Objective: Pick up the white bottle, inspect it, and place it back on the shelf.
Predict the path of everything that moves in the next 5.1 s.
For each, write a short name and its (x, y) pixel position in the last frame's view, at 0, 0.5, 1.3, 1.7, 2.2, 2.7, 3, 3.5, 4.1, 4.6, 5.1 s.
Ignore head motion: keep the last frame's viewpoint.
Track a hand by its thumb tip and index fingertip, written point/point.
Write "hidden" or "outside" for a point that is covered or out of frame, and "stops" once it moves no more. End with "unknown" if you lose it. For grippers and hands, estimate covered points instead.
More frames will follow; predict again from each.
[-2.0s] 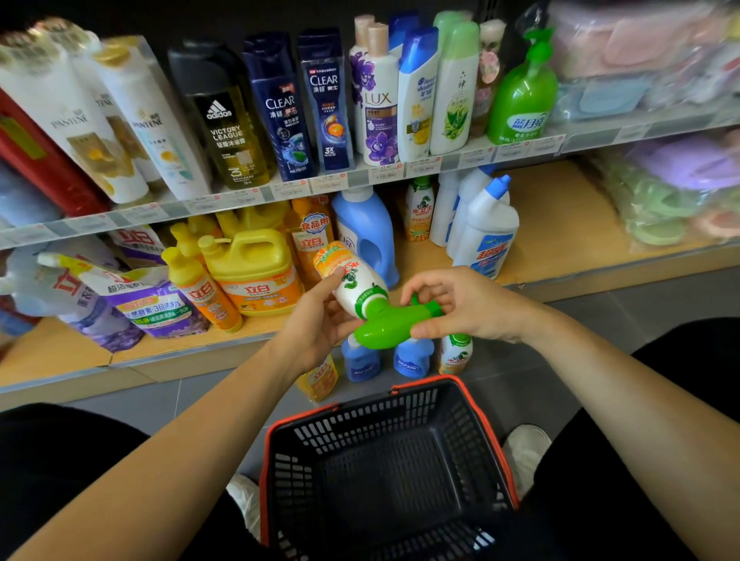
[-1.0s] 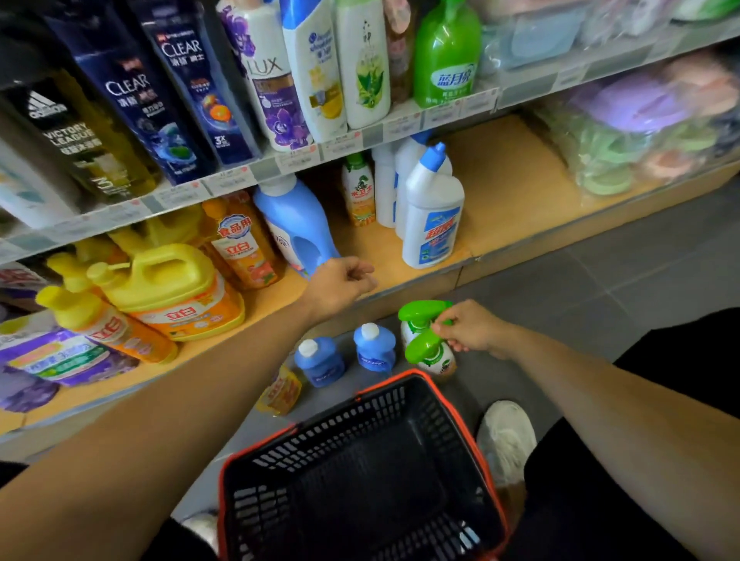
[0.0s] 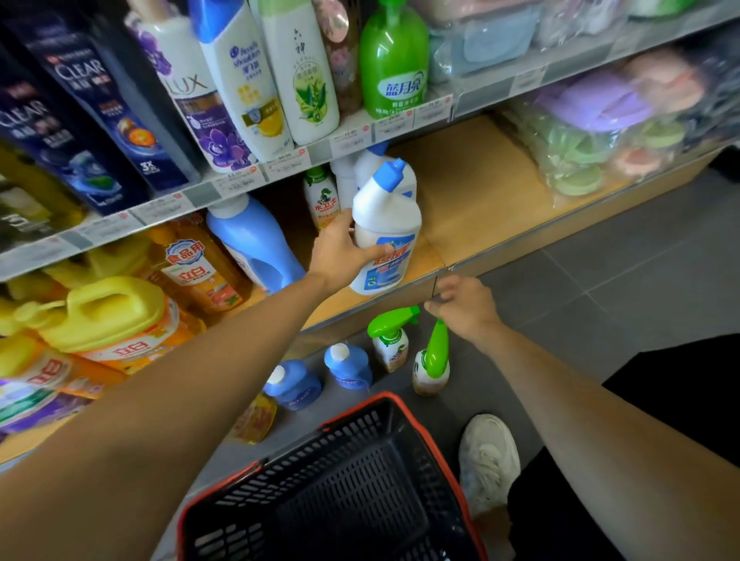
white toilet cleaner bottle with blue cap: (385, 237) (324, 318) (147, 525) (141, 487) (183, 459) (208, 434) (222, 384) (194, 338) (158, 374) (202, 460) (139, 420)
left hand: (391, 247)/(365, 219) (319, 303)/(325, 273) (79, 372)/(165, 314) (114, 346)/(131, 299) (188, 322)/(205, 297) (201, 315)/(192, 272) (228, 338)/(237, 300) (261, 365)/(265, 328) (232, 369)/(235, 373) (286, 440)/(272, 354) (256, 395)/(216, 334)
right hand: (423, 303)/(435, 287) (332, 285)/(337, 240) (269, 400)/(243, 342) (235, 396)/(224, 328) (248, 389)/(239, 320) (255, 378)/(250, 318) (266, 338)/(272, 284) (273, 320)/(289, 261) (287, 343)/(291, 286) (272, 401)/(254, 343) (257, 356)/(223, 313)

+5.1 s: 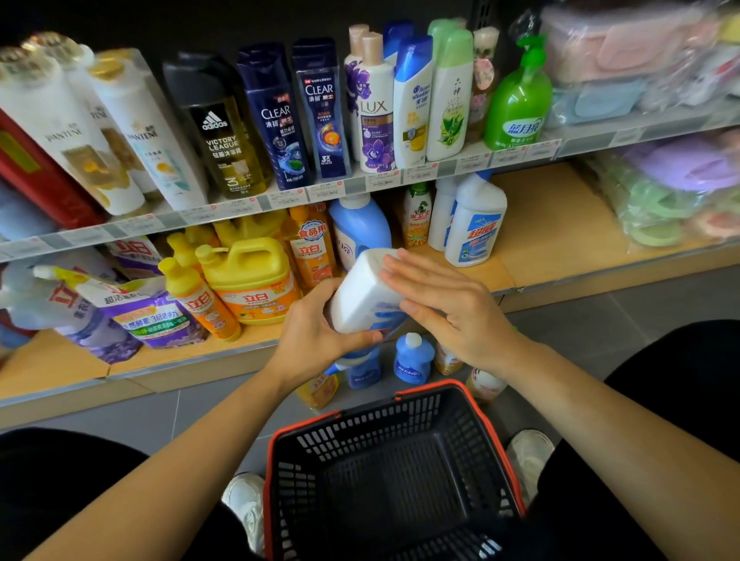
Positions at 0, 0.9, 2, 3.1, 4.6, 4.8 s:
white toilet cleaner bottle with blue cap: (367, 303) (372, 302) (358, 290) (410, 355) (399, 403) (399, 403)
black shopping basket with red rim: (391, 477) (391, 477) (391, 477) (389, 497) (399, 433) (399, 433)
left hand: (382, 335)/(355, 287) (382, 334)/(356, 281) (364, 301)/(351, 270) (353, 437)/(359, 403) (388, 262)/(380, 222) (381, 259)/(377, 222)
right hand: (402, 300)/(389, 262) (430, 269)/(420, 249) (393, 360)/(384, 324) (421, 340)/(418, 321) (405, 246)/(415, 229) (400, 229)/(420, 199)

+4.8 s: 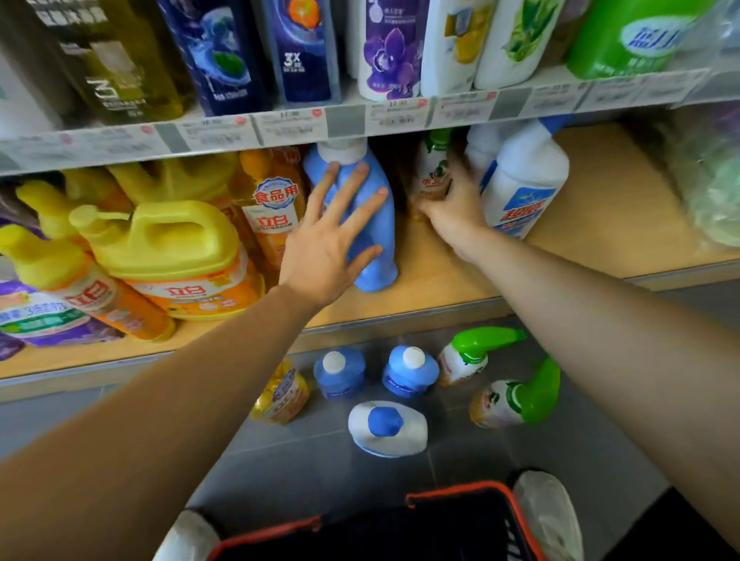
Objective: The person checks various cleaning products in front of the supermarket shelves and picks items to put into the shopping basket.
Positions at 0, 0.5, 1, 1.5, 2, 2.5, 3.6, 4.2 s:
white and orange spray bottle with green trigger: (431, 174) (421, 175) (412, 181) (414, 200) (448, 256) (373, 475) (367, 507) outside
left hand: (380, 245)/(378, 188) (367, 248)/(354, 202) (366, 248)/(353, 202) (367, 251)/(356, 204) (383, 266)/(367, 202) (392, 429)/(378, 355) (416, 459)/(382, 379) (398, 454)/(397, 398)
right hand: (408, 198)/(441, 156) (402, 202)/(442, 166) (396, 206)/(432, 173) (396, 225)/(419, 200) (444, 298)/(446, 240) (402, 451)/(392, 373) (470, 348)/(464, 318) (466, 328)/(469, 282)

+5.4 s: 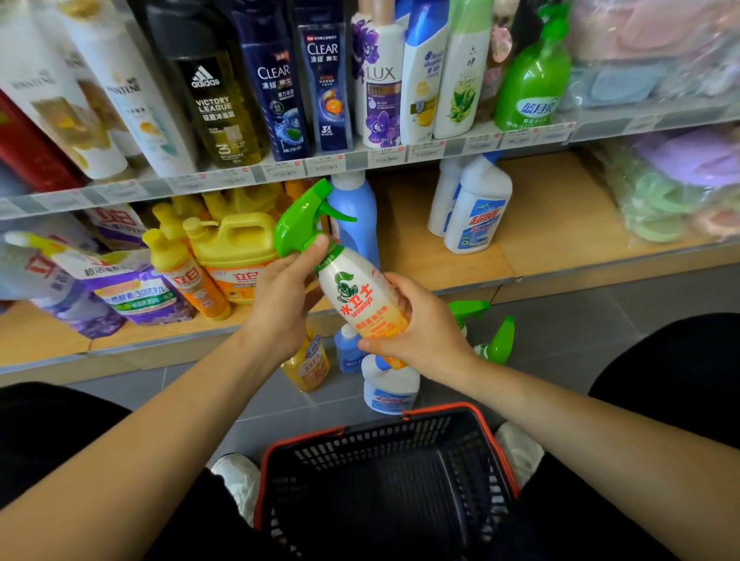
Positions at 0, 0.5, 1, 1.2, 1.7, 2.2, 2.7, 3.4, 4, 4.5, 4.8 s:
white and orange spray bottle with green trigger: (356, 289) (349, 304) (358, 288) (350, 295) (357, 293) (376, 261) (384, 261) (389, 303) (387, 287) (379, 296) (378, 297)
left hand: (327, 239)/(339, 247) (321, 234)/(339, 229) (330, 246)/(334, 257) (325, 235)/(342, 241) (337, 246)/(348, 262) (382, 299)/(379, 272) (376, 317)/(359, 254) (374, 284)/(363, 253) (383, 307)/(382, 255) (377, 291)/(374, 267) (350, 269)/(359, 256)
right hand: (356, 343)/(378, 276) (357, 348)/(346, 306) (351, 340)/(376, 286) (348, 342)/(361, 292) (353, 338)/(371, 291) (394, 277)/(385, 275) (396, 285)/(404, 247) (395, 322)/(393, 279) (381, 319)/(386, 260) (375, 330)/(378, 272) (374, 330)/(378, 273)

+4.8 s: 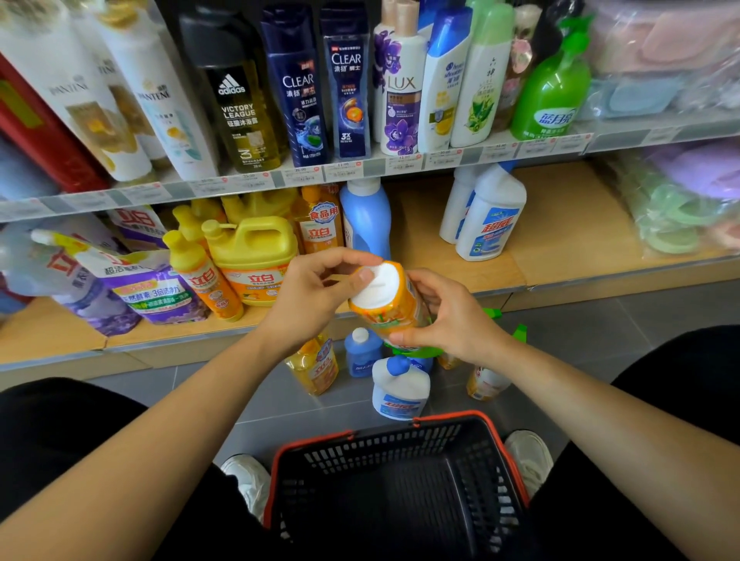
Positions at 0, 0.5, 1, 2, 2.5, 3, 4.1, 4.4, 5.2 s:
white and orange spray bottle with green trigger: (394, 303) (406, 284) (434, 259) (370, 295) (410, 299) (418, 302) (426, 298) (456, 246) (433, 218)
left hand: (368, 274)/(377, 262) (370, 279)/(371, 256) (392, 354)/(381, 345) (374, 255)/(364, 262) (374, 258)/(375, 275) (370, 251)/(378, 269) (382, 259)/(385, 230) (384, 276)/(383, 260) (391, 275)/(379, 241)
right hand: (390, 335)/(393, 279) (400, 303)/(408, 258) (439, 247)/(434, 235) (409, 281)/(399, 264) (409, 293)/(409, 258) (413, 286)/(407, 254) (427, 267)/(422, 235) (456, 223)/(460, 192) (439, 212)/(444, 188)

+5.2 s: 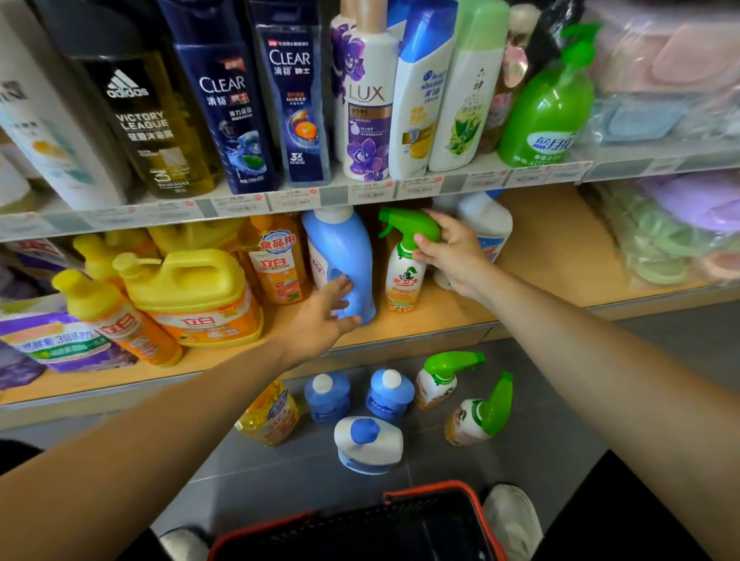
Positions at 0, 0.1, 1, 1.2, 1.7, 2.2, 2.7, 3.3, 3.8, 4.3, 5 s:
white and orange spray bottle with green trigger: (406, 267) (406, 269) (414, 242) stops
white toilet cleaner bottle with blue cap: (486, 227) (486, 227) (489, 263) (488, 289) (380, 358) (376, 392) (362, 371) (350, 354) (318, 293) (324, 301) (318, 402)
left hand: (357, 319)/(345, 275) (361, 322)/(348, 276) (395, 312)/(399, 292) (412, 320)/(401, 267) (400, 374)/(374, 313) (385, 389)/(394, 347) (386, 381)/(368, 328) (372, 369)/(358, 317) (324, 296)/(319, 263) (277, 291)/(280, 319) (335, 424)/(321, 351)
right hand: (415, 243)/(421, 214) (413, 250)/(420, 222) (490, 218)/(514, 220) (469, 226)/(502, 231) (427, 250)/(428, 259) (431, 285)/(421, 259) (430, 271)/(417, 272) (425, 258)/(409, 245) (382, 396)/(371, 344) (388, 352)/(402, 291) (341, 385)/(340, 292)

